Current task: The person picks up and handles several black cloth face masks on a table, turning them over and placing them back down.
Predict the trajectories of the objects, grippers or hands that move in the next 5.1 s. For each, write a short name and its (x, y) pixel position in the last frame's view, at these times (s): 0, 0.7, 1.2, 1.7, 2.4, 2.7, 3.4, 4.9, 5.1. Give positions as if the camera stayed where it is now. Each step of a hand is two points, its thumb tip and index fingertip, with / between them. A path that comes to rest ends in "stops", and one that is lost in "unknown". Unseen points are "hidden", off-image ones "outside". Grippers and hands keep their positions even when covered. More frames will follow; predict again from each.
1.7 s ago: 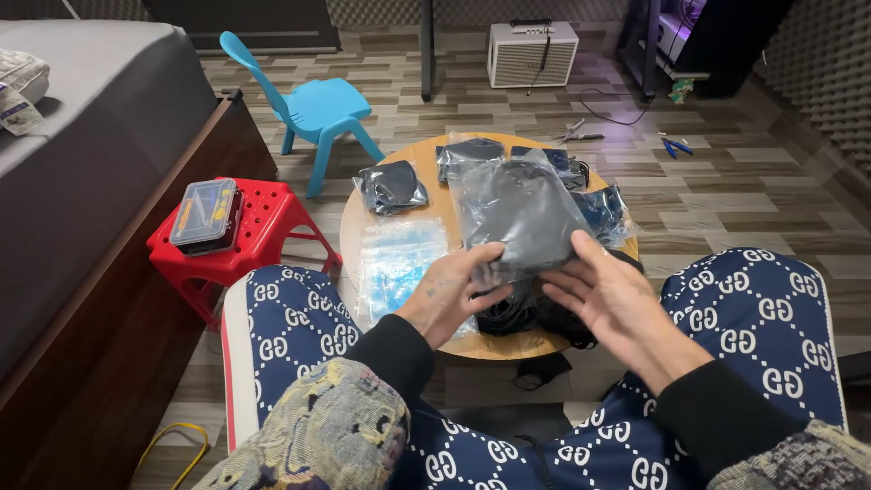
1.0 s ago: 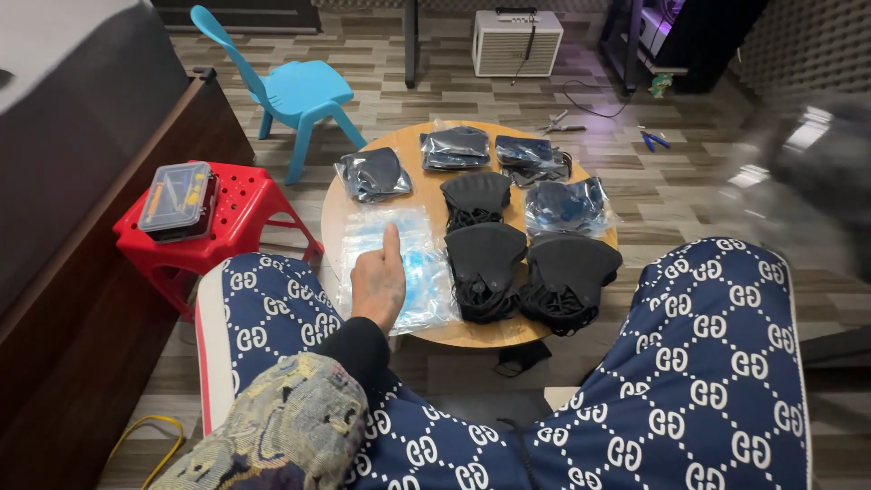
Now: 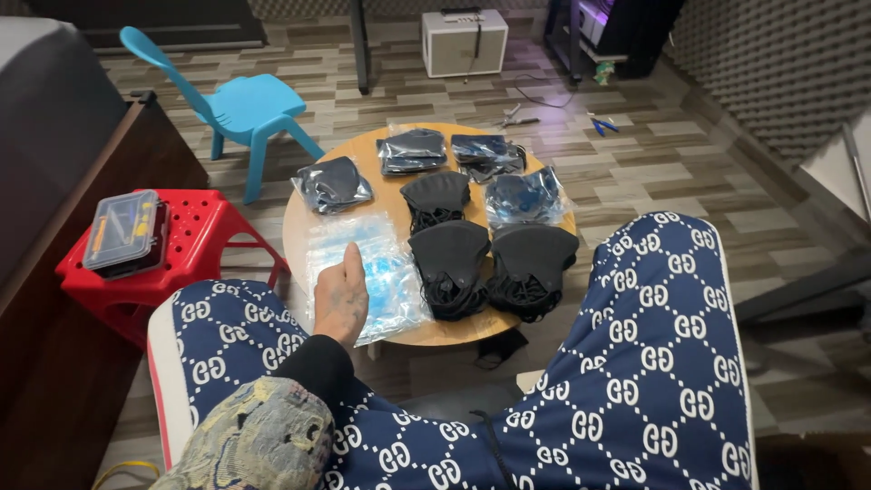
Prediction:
bunch of black cloth face masks: (450, 252) (450, 252) (450, 252) (450, 252) (450, 252) (450, 252) (450, 252) (388, 286) (389, 294)
left hand: (351, 242)/(361, 294) (352, 249)/(354, 296) (354, 251)/(359, 299) (357, 250)/(358, 297) (357, 260)/(354, 307) (358, 262)/(354, 308) (365, 264)/(360, 310) (382, 266)/(377, 283) (385, 275)/(368, 290)
right hand: (837, 228)/(827, 219) (804, 244)/(799, 234) unknown

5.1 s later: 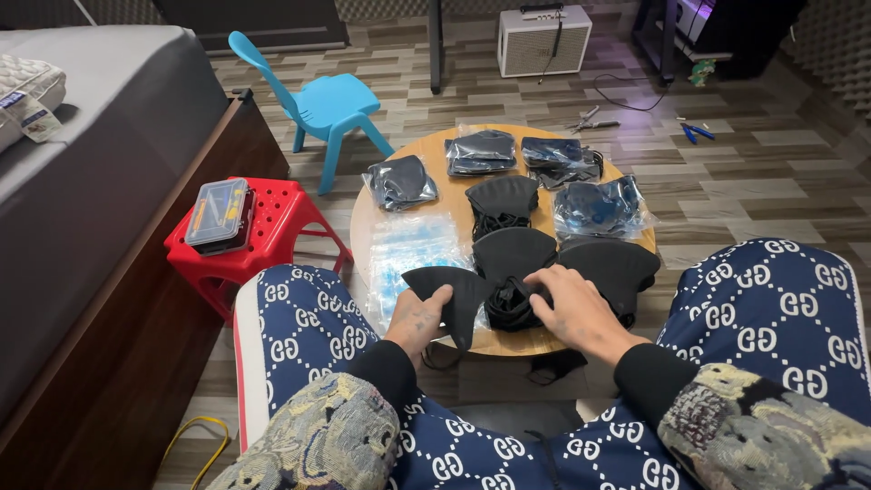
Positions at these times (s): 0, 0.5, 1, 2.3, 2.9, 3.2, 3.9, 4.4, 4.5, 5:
bunch of black cloth face masks: (453, 295) (459, 299) (459, 299) (462, 299) (451, 285) (468, 301) (500, 314) (508, 308) (505, 305) (454, 297)
black cloth face mask: (514, 252) (514, 252) (514, 252) (511, 257) (509, 303) (492, 311) hidden hidden hidden hidden
left hand: (457, 278)/(436, 290) (459, 282)/(440, 293) (459, 283)/(439, 295) (459, 282)/(445, 294) (471, 273)/(459, 289) (482, 287)/(476, 300) (476, 268)/(477, 289) (471, 263)/(482, 265) (470, 257)/(484, 263) (441, 282)/(435, 294)
right hand: (535, 299)/(528, 284) (525, 308)/(532, 274) (522, 286)/(524, 270) (540, 246)/(549, 239) (549, 280)/(532, 277) (521, 298)/(524, 297) (525, 282)/(515, 288) (531, 281)/(513, 289) (531, 276)/(515, 284) (515, 291)/(510, 279)

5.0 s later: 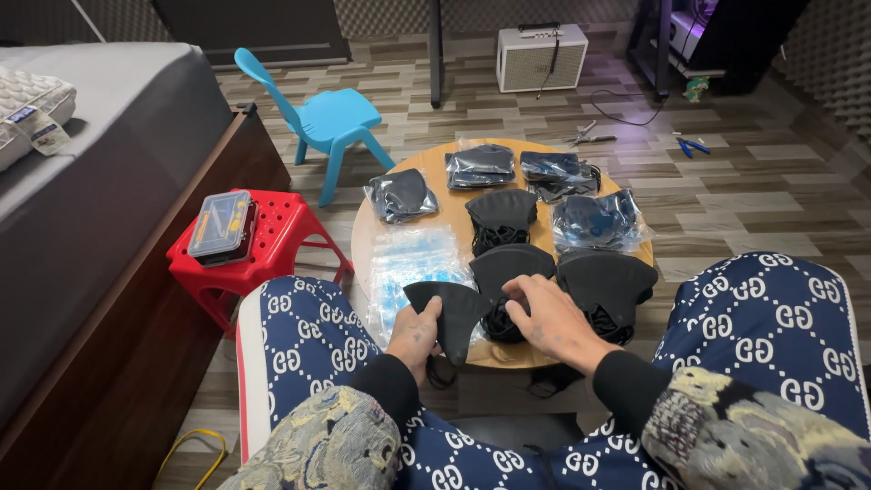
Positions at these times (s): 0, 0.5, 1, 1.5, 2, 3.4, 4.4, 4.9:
bunch of black cloth face masks: (453, 310) (455, 311) (460, 312) (457, 312) (451, 307) (492, 326) (502, 324) (463, 315)
black cloth face mask: (512, 265) (512, 265) (505, 280) (505, 282) (538, 295) (495, 326) hidden hidden
left hand: (440, 296)/(434, 308) (448, 295)/(434, 308) (452, 296)/(437, 308) (451, 296)/(436, 309) (437, 286)/(428, 304) (472, 284)/(466, 310) (489, 272)/(502, 291) (450, 295)/(440, 309)
right hand: (514, 305)/(509, 293) (510, 319)/(513, 284) (517, 302)/(517, 287) (530, 286)/(531, 275) (572, 282)/(563, 274) (517, 303)/(521, 300) (521, 292)/(512, 310) (515, 300)/(515, 280)

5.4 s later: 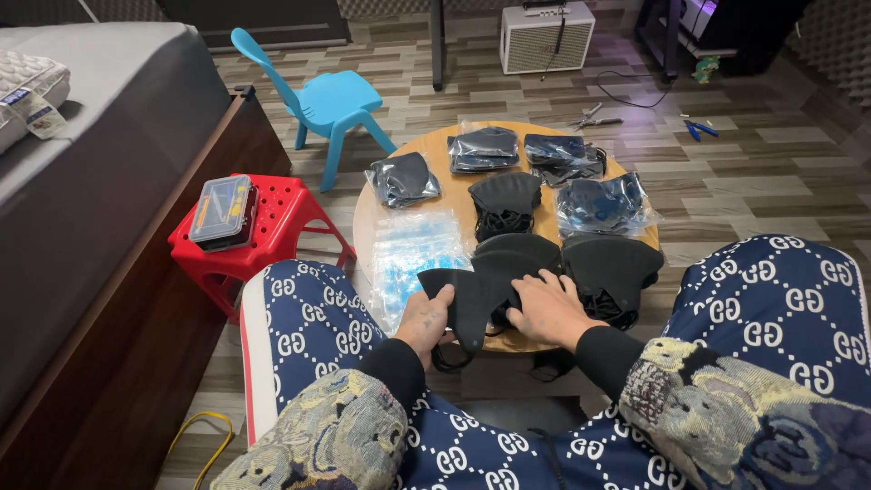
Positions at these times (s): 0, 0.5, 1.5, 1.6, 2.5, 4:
bunch of black cloth face masks: (464, 298) (466, 299) (458, 299) (465, 301) (497, 305) (470, 292)
black cloth face mask: (509, 265) (508, 267) (484, 302) (482, 298) hidden hidden
left hand: (451, 279)/(439, 292) (457, 280)/(443, 292) (469, 273)/(459, 284) (471, 279)/(465, 288) (472, 263)/(480, 288) (462, 282)/(455, 294)
right hand: (513, 311)/(518, 284) (516, 295)/(519, 284) (516, 286)/(505, 289) (514, 283)/(510, 279) (518, 279)/(509, 288) (495, 265)/(496, 265)

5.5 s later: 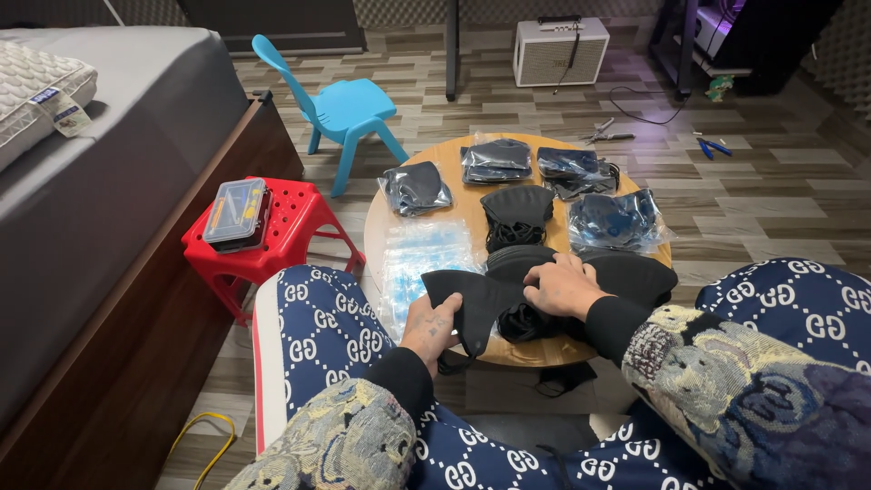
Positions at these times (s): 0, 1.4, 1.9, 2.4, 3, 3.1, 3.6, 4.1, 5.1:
bunch of black cloth face masks: (470, 299) (468, 294) (479, 304) (502, 307) (509, 308) (508, 308) (507, 306) (475, 300) (468, 300)
black cloth face mask: (517, 275) (544, 246) (502, 302) (505, 305) hidden hidden hidden hidden hidden
left hand: (464, 289)/(446, 292) (460, 281)/(446, 287) (481, 281)/(476, 290) (469, 253)/(489, 283) (461, 258)/(479, 255) (461, 260)/(480, 257) (460, 252)/(488, 257) (462, 282)/(457, 299) (456, 282)/(442, 289)
right hand: (528, 290)/(527, 283) (587, 226)/(581, 219) (530, 285)/(530, 281) (529, 288)/(536, 281) (532, 285)/(519, 300) (531, 284)/(516, 300) (527, 281)/(515, 301) (521, 272)/(517, 277) (527, 295)/(525, 286)

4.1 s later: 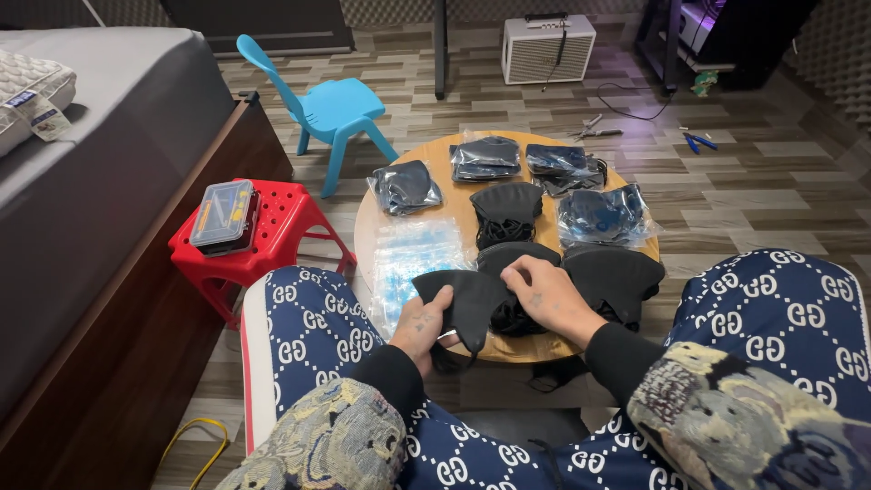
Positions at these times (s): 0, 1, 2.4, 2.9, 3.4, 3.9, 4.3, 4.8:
bunch of black cloth face masks: (464, 299) (458, 300) (454, 288) (471, 305) (493, 309) (499, 305) (497, 300) (461, 300)
black cloth face mask: (514, 259) (508, 269) (537, 263) (489, 305) (494, 309) hidden hidden hidden
left hand: (451, 282)/(447, 299) (444, 282)/(431, 289) (441, 272)/(430, 282) (488, 284)/(488, 305) (473, 264)/(483, 294) (455, 262)/(472, 259) (457, 255)/(479, 260) (452, 281)/(443, 289)
right hand: (510, 271)/(506, 276) (517, 293)/(515, 284) (557, 237)/(549, 230) (510, 285)/(513, 283) (512, 277)/(514, 281) (518, 274)/(505, 299) (513, 267)/(505, 286) (517, 294)/(517, 284)

